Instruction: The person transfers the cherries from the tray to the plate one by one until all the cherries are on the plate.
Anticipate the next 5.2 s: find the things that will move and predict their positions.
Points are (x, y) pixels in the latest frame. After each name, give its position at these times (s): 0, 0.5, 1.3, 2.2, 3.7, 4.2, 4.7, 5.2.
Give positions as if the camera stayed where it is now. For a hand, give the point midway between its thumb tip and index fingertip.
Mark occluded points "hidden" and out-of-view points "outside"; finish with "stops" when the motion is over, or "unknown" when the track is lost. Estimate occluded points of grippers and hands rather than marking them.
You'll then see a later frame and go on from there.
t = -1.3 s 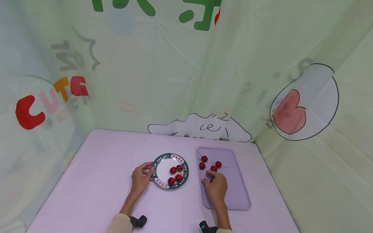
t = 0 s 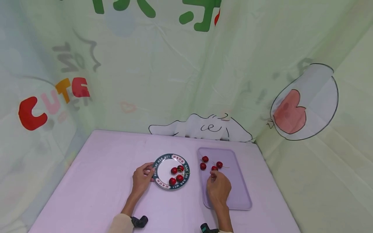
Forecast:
pair of red cherries: hidden hidden (212, 177) (210, 176) (201, 174) (196, 173) (191, 172) (186, 172)
right hand: (219, 175) (224, 172) (229, 169) (230, 169) (220, 170) (215, 168) (211, 167) (206, 167)

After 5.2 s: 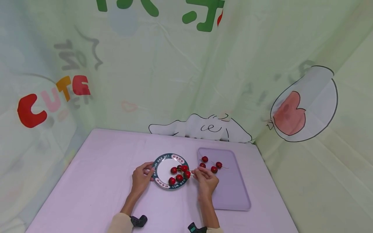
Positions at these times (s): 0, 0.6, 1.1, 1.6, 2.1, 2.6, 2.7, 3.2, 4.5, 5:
pair of red cherries: (186, 172) (181, 172) (176, 172) (173, 172) (169, 173) stops
right hand: (206, 167) (201, 167) (197, 168) (191, 169) (186, 169) (182, 171) (182, 171) (182, 172) (192, 169) (200, 166)

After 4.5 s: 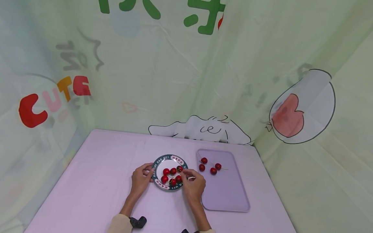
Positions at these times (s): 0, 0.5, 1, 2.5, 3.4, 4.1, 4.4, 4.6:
right hand: (192, 170) (200, 167) (216, 165) (235, 166) stops

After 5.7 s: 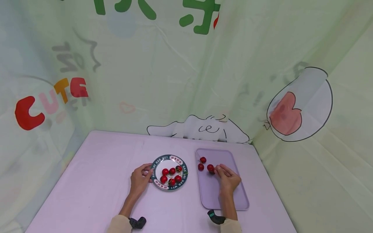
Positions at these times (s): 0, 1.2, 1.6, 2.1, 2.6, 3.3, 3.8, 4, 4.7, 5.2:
single red cherry: (210, 168) (193, 164) (188, 163) (183, 163) (180, 163) (177, 163) stops
right hand: (228, 164) (211, 162) (206, 162) (200, 161) (196, 160) (192, 161) (201, 161) (206, 160) (223, 160) (228, 162)

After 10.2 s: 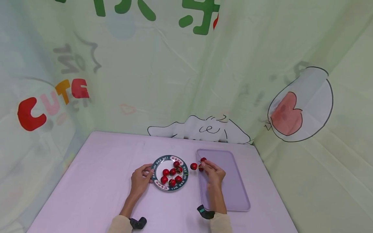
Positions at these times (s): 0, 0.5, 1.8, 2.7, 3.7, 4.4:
single red cherry: (194, 166) (187, 165) (175, 163) (172, 166) stops
right hand: (212, 161) (206, 159) (193, 156) (186, 159) (198, 155) (209, 151)

